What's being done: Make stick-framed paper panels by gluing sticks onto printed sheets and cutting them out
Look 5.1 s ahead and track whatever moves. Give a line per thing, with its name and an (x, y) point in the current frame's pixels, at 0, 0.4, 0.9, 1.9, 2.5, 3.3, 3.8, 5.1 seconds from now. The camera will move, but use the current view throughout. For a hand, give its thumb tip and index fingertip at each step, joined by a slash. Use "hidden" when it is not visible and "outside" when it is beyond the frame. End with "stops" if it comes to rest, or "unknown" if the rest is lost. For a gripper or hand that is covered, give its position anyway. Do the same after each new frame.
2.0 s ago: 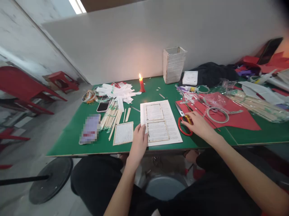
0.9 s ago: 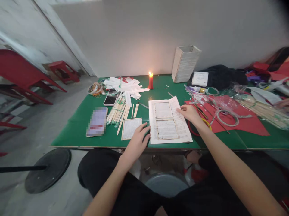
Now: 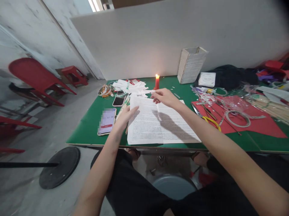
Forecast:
red and yellow scissors: (205, 120) (205, 120) (205, 120) (205, 120) (205, 120) (205, 120) (202, 119) (204, 165)
printed sheet with glued stick framing: (144, 121) (144, 124) (143, 125) (129, 129) (114, 108) (170, 129) stops
left hand: (138, 105)/(140, 105) (130, 112)/(129, 118) (128, 114)/(127, 120) (108, 123)/(109, 131) (97, 103)/(94, 116) (194, 164)/(187, 167) (148, 143)/(149, 142) (157, 132)/(153, 125)
right hand: (151, 95)/(152, 102) (160, 107)/(156, 103) (160, 107)/(157, 103) (160, 107)/(156, 103) (161, 105)/(156, 101) (217, 128)/(213, 127) (206, 129)/(208, 128) (211, 174)/(200, 176)

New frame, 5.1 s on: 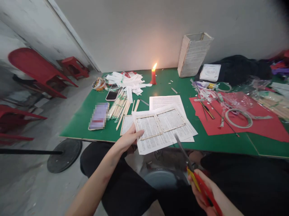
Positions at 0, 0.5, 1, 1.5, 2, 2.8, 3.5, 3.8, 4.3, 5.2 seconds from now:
red and yellow scissors: (191, 168) (186, 168) (181, 167) (180, 165) (179, 164) (175, 165) (175, 163) (175, 162) (177, 165) (176, 159)
printed sheet with glued stick framing: (162, 127) (159, 127) (162, 124) (163, 124) (160, 128) (160, 132) (160, 132) (159, 132) (163, 136) (164, 138)
left hand: (146, 131)/(145, 122) (143, 130)/(142, 123) (144, 129)/(141, 117) (144, 130)/(142, 115) (144, 129)/(141, 117) (145, 135)/(144, 126) (145, 136)/(144, 126) (144, 136)/(143, 126) (146, 138)/(146, 130) (146, 140)/(145, 133)

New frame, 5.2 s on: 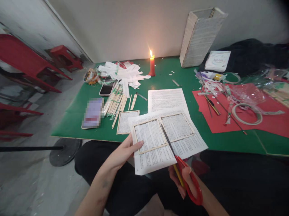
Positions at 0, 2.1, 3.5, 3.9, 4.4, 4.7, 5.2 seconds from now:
red and yellow scissors: (178, 161) (172, 144) (188, 130) (209, 126) (215, 133) (211, 135) (181, 158)
printed sheet with glued stick framing: (164, 138) (151, 141) (140, 143) (152, 141) (152, 132) (148, 119) (144, 110)
left hand: (145, 141)/(144, 131) (143, 143)/(144, 129) (130, 142)/(136, 131) (131, 122)/(147, 120) (168, 143)/(161, 122) (159, 130)/(149, 115) (151, 122)/(147, 109)
right hand: (183, 167)/(168, 172) (172, 144)/(162, 159) (184, 133)/(176, 141) (180, 129)/(193, 129) (182, 128)/(191, 128) (191, 144)/(190, 139) (177, 157)/(171, 160)

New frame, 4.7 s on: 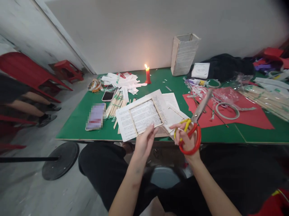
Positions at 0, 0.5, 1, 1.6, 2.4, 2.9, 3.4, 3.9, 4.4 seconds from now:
red and yellow scissors: (193, 123) (175, 149) (173, 143) (173, 141) (174, 143) (176, 137) (175, 135) stops
printed sheet with glued stick framing: (144, 116) (141, 109) (146, 110) (147, 110) (147, 110) (153, 114) stops
left hand: (154, 124)/(145, 114) (148, 118)/(144, 108) (154, 119)/(149, 108) (155, 119)/(149, 108) (154, 120)/(148, 110) (161, 125)/(155, 114) (160, 124)/(154, 114) (160, 124)/(154, 114) (154, 119)/(151, 111)
right hand: (178, 131)/(179, 130) (170, 147)/(167, 153) (174, 153)/(166, 150) (170, 150)/(168, 152) (168, 150)/(172, 157) (183, 148)/(167, 146) (176, 139)/(165, 142) (166, 137)/(168, 144) (171, 138)/(168, 144)

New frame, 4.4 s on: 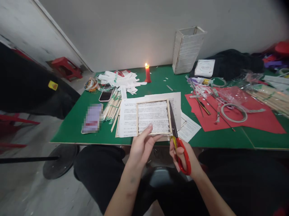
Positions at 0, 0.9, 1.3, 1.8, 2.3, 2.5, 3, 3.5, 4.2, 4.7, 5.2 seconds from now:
red and yellow scissors: (177, 139) (204, 113) (215, 117) (195, 136) (185, 141) (185, 140) (184, 140) (184, 141) (184, 143) (184, 142) (184, 140)
printed sheet with glued stick framing: (152, 117) (178, 107) (163, 111) (138, 100) (148, 106) (150, 108) (150, 107) (150, 109) (151, 109) (151, 108) (158, 114)
left hand: (155, 124)/(151, 114) (182, 113)/(180, 105) (165, 116)/(159, 105) (140, 109)/(137, 104) (146, 109)/(146, 102) (148, 111)/(148, 106) (148, 110)/(149, 104) (148, 112)/(149, 106) (149, 112)/(149, 106) (149, 111)/(149, 104) (156, 116)/(157, 109)
right hand: (173, 146)/(170, 150) (205, 112)/(192, 125) (237, 120)/(196, 127) (206, 154)/(184, 142) (199, 162)/(177, 149) (195, 158)/(176, 149) (188, 146)/(177, 150) (186, 151)/(180, 154) (179, 151)/(186, 157) (195, 158)/(181, 157) unknown

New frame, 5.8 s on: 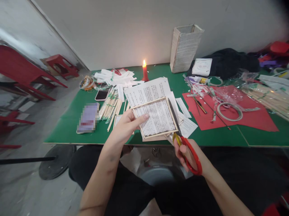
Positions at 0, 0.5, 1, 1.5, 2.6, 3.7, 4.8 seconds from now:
red and yellow scissors: (181, 137) (182, 138) (188, 136) (190, 133) (188, 143) (180, 146) (179, 142)
printed sheet with glued stick framing: (153, 114) (154, 115) (164, 122) (168, 118) (161, 104) (156, 107) (157, 107)
left hand: (151, 115)/(151, 107) (151, 117)/(153, 110) (161, 124)/(164, 116) (163, 128)/(164, 120) (155, 114)/(147, 102) (147, 113)/(140, 96) (148, 114)/(140, 95)
right hand: (173, 144)/(176, 151) (192, 150)/(172, 149) (191, 141)/(177, 146) (182, 135)/(182, 144) (199, 154)/(173, 151) (190, 161)/(168, 155) (173, 150)/(177, 157)

